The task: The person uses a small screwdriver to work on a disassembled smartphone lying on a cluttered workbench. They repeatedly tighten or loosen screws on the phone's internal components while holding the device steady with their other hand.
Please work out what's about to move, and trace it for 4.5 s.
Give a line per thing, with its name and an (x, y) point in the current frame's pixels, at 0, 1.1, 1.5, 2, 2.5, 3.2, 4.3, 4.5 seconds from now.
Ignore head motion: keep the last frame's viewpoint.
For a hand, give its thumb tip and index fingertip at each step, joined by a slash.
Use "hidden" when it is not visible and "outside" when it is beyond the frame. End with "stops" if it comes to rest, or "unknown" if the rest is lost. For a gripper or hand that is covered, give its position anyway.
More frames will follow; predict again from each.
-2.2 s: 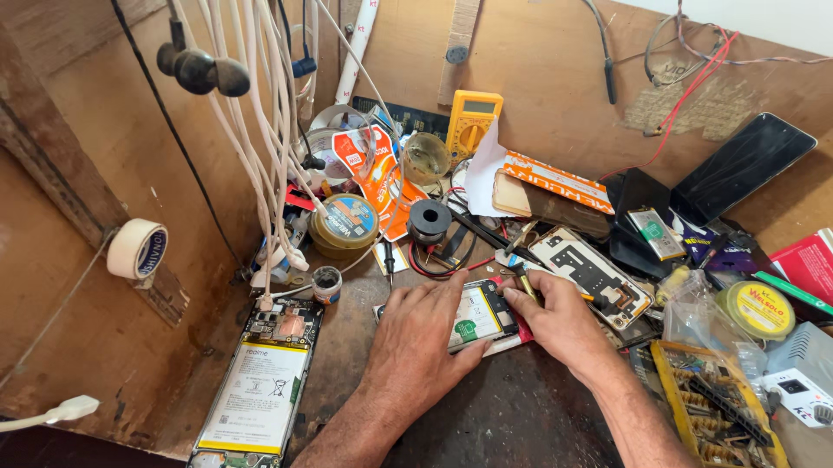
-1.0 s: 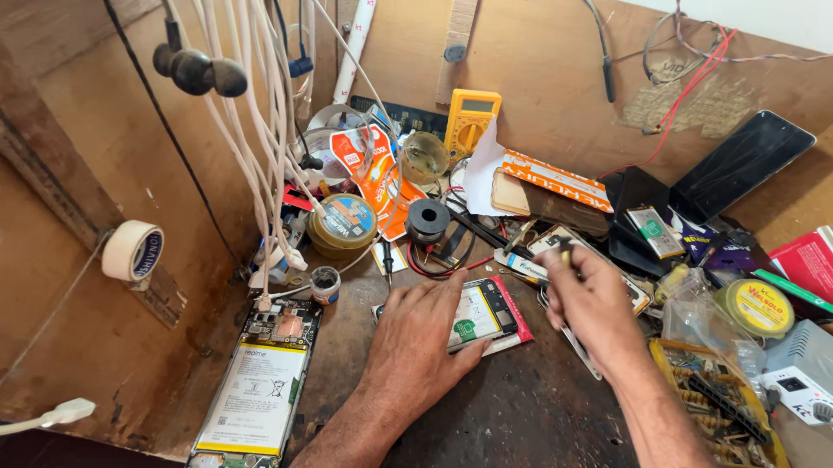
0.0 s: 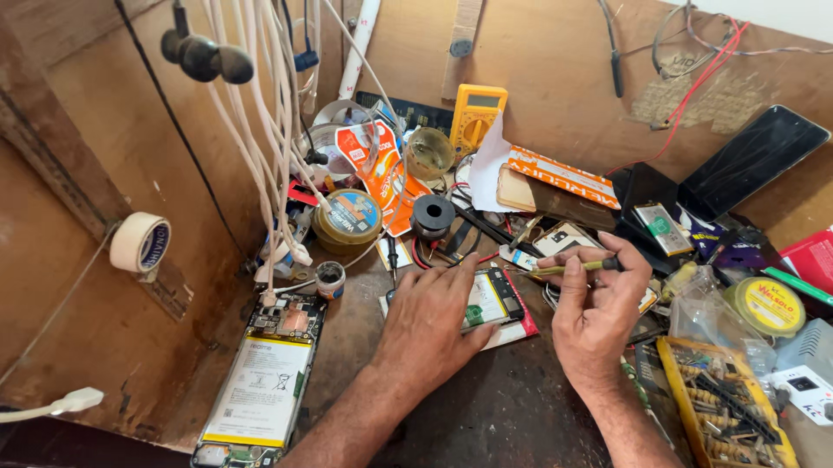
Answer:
small brass-coloured screwdriver with black cap: (573, 268) (568, 274) (566, 274) (563, 274) (563, 274) (538, 259) (535, 249) (539, 246)
right hand: (571, 263)/(601, 237) (562, 271)/(588, 246) (560, 270)/(586, 245) (559, 269)/(582, 245) (558, 270)/(582, 248) (520, 249)/(548, 238) (518, 249)/(544, 227) (523, 255)/(535, 226)

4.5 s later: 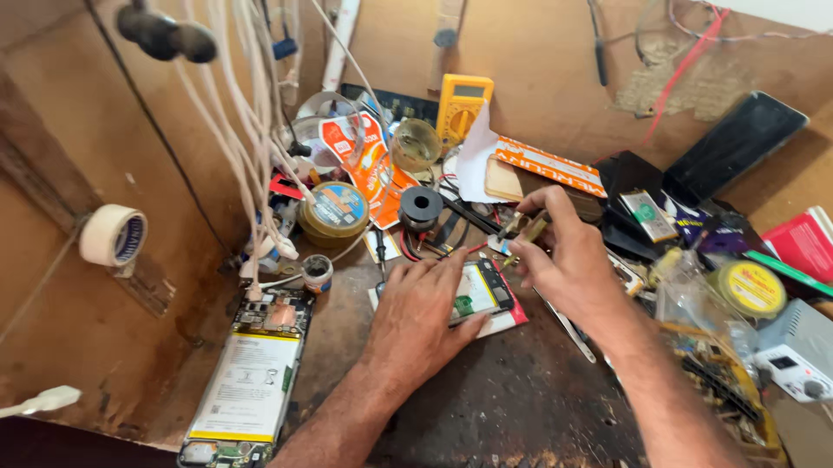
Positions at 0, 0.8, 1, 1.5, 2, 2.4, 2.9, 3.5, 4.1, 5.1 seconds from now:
small brass-coloured screwdriver with black cap: (526, 237) (529, 241) (528, 236) (530, 234) (531, 236) (581, 242) (562, 287) (568, 286) (555, 285) (532, 283)
right hand: (510, 246)/(521, 217) (506, 243)/(529, 211) (504, 239)/(534, 216) (513, 243)/(529, 216) (503, 232)/(535, 209) (571, 249)/(584, 254) (549, 292)/(555, 289) (549, 295)/(558, 286) (538, 297)/(554, 293) (512, 292)/(523, 294)

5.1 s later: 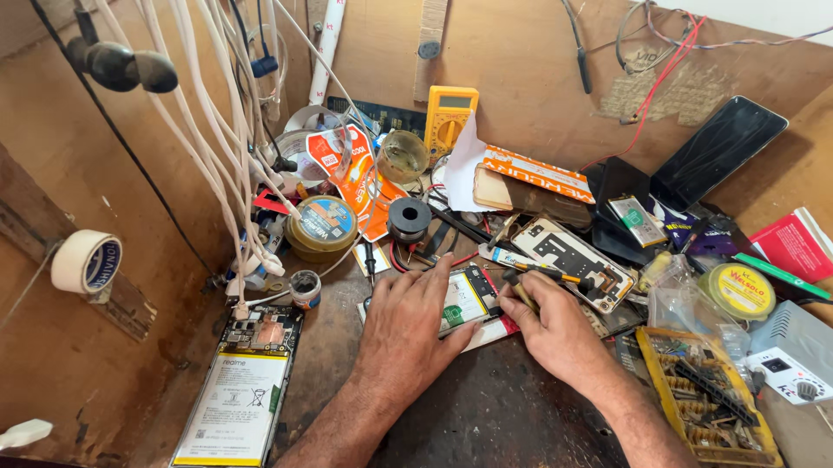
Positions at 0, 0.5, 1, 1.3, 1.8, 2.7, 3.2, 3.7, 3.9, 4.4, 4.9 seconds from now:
small brass-coloured screwdriver with black cap: (522, 291) (512, 302) (512, 303) (518, 299) (513, 302) (546, 261) (546, 280) (546, 289) (548, 286) (537, 280) (541, 282)
right hand: (502, 301)/(513, 303) (497, 311)/(502, 304) (497, 314)/(503, 304) (500, 308)/(506, 300) (492, 312)/(502, 305) (535, 276)/(533, 262) (544, 281)/(566, 249) (541, 288)/(560, 257) (544, 284)/(564, 254) (532, 278)/(549, 251) (535, 281)/(554, 255)

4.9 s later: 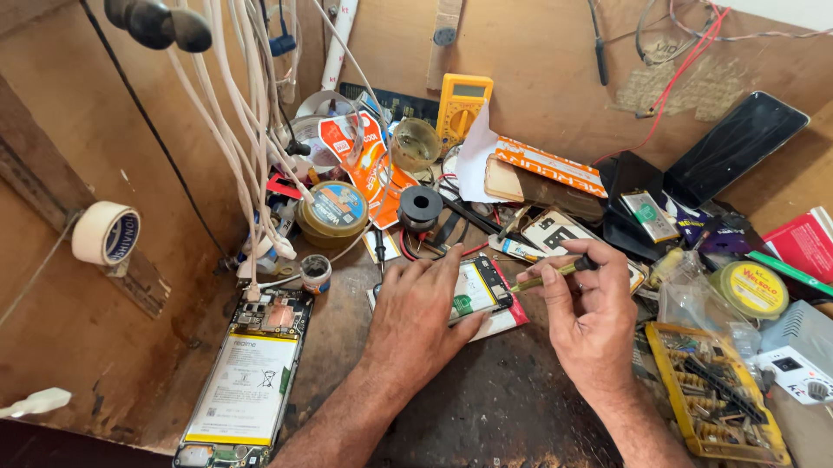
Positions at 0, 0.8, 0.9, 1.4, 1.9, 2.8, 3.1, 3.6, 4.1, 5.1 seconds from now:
small brass-coloured screwdriver with black cap: (554, 273) (558, 282) (559, 281) (556, 285) (554, 287) (537, 268) stops
right hand: (549, 272)/(569, 246) (551, 282)/(577, 251) (551, 283)/(578, 250) (546, 285)/(573, 252) (545, 286)/(569, 254) (526, 273)/(537, 244) (522, 272)/(538, 239) (523, 277)/(540, 244) (520, 275)/(543, 247) (514, 280)/(547, 247)

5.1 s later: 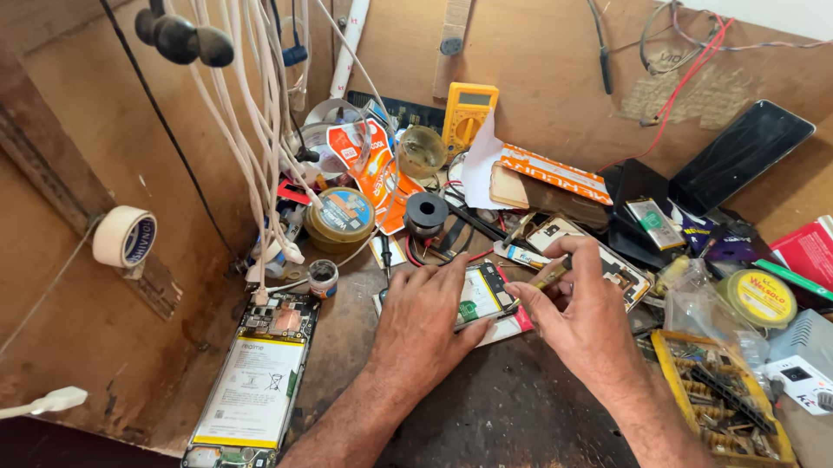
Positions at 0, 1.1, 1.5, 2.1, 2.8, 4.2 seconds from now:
right hand: (520, 287)/(553, 255) (526, 292)/(547, 254) (524, 286)/(544, 249) (520, 281)/(555, 247) (538, 297)/(547, 291) (524, 271)/(528, 278)

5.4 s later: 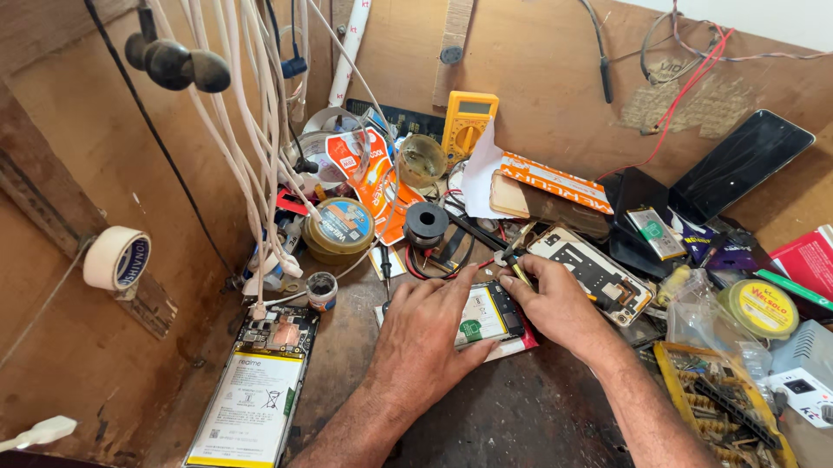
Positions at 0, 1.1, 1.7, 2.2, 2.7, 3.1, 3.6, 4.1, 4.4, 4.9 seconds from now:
small brass-coloured screwdriver with black cap: (518, 270) (546, 255) (550, 254) (547, 258) (546, 259) (544, 260) (549, 259) (572, 254) (588, 259) (583, 261)
left hand: (490, 348)/(469, 264) (489, 350)/(468, 266) (489, 350)/(467, 265) (488, 351)/(467, 266) (488, 351)/(466, 265) (488, 352)/(467, 265) (488, 350)/(467, 265) (493, 361)/(478, 269) (492, 355)/(493, 270) (495, 342)/(490, 258)
right hand: (502, 278)/(505, 279) (530, 255)/(526, 270) (542, 251)/(574, 217) (542, 255)/(566, 219) (540, 256)/(563, 219) (538, 257)/(561, 222) (540, 257)/(566, 222) (562, 250)/(593, 218) (578, 255)/(607, 224) (575, 256)/(606, 225)

